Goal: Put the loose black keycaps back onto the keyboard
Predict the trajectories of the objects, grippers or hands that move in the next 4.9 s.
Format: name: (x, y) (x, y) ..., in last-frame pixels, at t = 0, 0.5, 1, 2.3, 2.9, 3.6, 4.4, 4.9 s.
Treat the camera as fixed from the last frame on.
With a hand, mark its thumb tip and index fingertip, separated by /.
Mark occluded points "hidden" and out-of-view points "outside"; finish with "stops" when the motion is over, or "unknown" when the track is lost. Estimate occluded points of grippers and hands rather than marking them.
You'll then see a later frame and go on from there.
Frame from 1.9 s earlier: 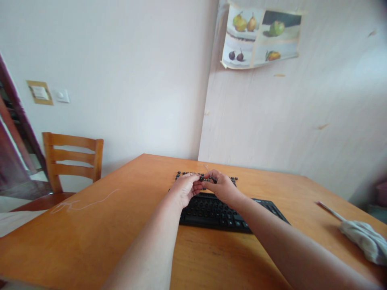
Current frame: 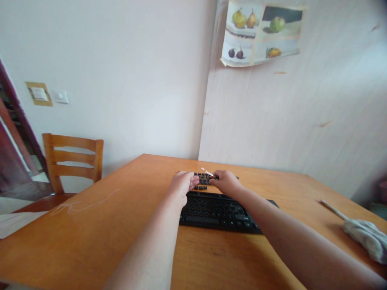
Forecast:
keycap puller with metal prongs: (210, 174) (209, 183) (208, 183) (220, 202) (221, 202) (233, 192) (223, 193) (221, 184)
black keycap: hidden hidden hidden hidden hidden (218, 195) (214, 188) (218, 187)
left hand: (196, 172)/(194, 175) (194, 173)/(193, 175) (195, 173)/(193, 176) (200, 179)/(201, 183) (203, 182)/(202, 186) (218, 192)/(217, 191) (216, 190)/(213, 184) (210, 183)/(207, 180)
right hand: (211, 181)/(213, 182) (212, 187)/(212, 188) (212, 189)/(211, 188) (212, 208)/(215, 209) (210, 195)/(218, 208) (223, 183)/(224, 194) (219, 190)/(216, 183) (220, 187)/(219, 186)

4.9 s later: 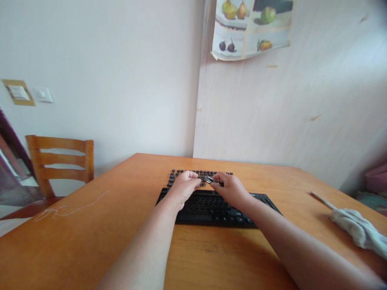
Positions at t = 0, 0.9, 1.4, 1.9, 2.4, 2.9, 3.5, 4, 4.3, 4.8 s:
keycap puller with metal prongs: (213, 181) (205, 180) (205, 180) (206, 180) (210, 177) (208, 183) (222, 176) (220, 195) (218, 199) (218, 198)
left hand: (202, 181)/(200, 178) (193, 176)/(194, 177) (193, 176)/(194, 177) (194, 177)/(194, 177) (195, 177)/(195, 178) (196, 177)/(196, 179) (196, 178)/(196, 179) (198, 180)/(198, 182) (199, 181)/(199, 182) (201, 183)/(201, 184)
right hand: (213, 184)/(212, 183) (211, 186)/(210, 185) (210, 187)/(210, 185) (211, 186)/(211, 185) (214, 183)/(212, 184) (212, 186)/(208, 186) (218, 169)/(215, 180) (215, 202)/(214, 200) (212, 204)/(213, 205) (205, 200)/(214, 207)

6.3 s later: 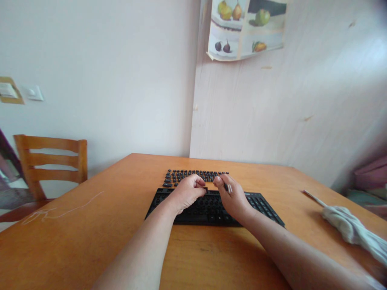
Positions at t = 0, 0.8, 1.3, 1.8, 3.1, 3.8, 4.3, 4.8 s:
keycap puller with metal prongs: (226, 187) (218, 184) (212, 175) (212, 176) (222, 199) (222, 197) (227, 197) (230, 195)
left hand: (206, 192)/(205, 186) (198, 183)/(198, 179) (192, 178)/(193, 178) (192, 179)/(193, 178) (198, 184)/(198, 184) (206, 193)/(206, 194) (206, 195)/(208, 196) (214, 198)/(212, 196)
right hand: (218, 180)/(215, 185) (212, 187)/(211, 185) (212, 185)/(212, 183) (211, 185)/(211, 183) (214, 205)/(215, 205) (212, 191)/(215, 206) (221, 184)/(221, 198) (218, 190)/(217, 199)

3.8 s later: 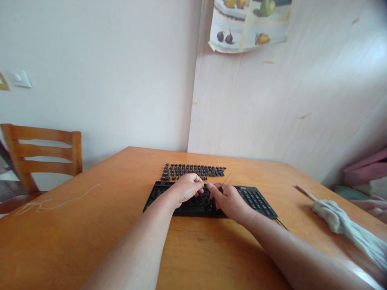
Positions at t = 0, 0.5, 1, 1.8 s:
keycap puller with metal prongs: (220, 190) (224, 190) (227, 188) (214, 189)
left hand: (203, 186)/(204, 187) (204, 188)/(205, 189) (211, 191)/(209, 190) (210, 187)/(206, 183)
right hand: (209, 185)/(212, 198) (219, 177)/(218, 192) (216, 183)/(215, 192) (210, 192)/(207, 190)

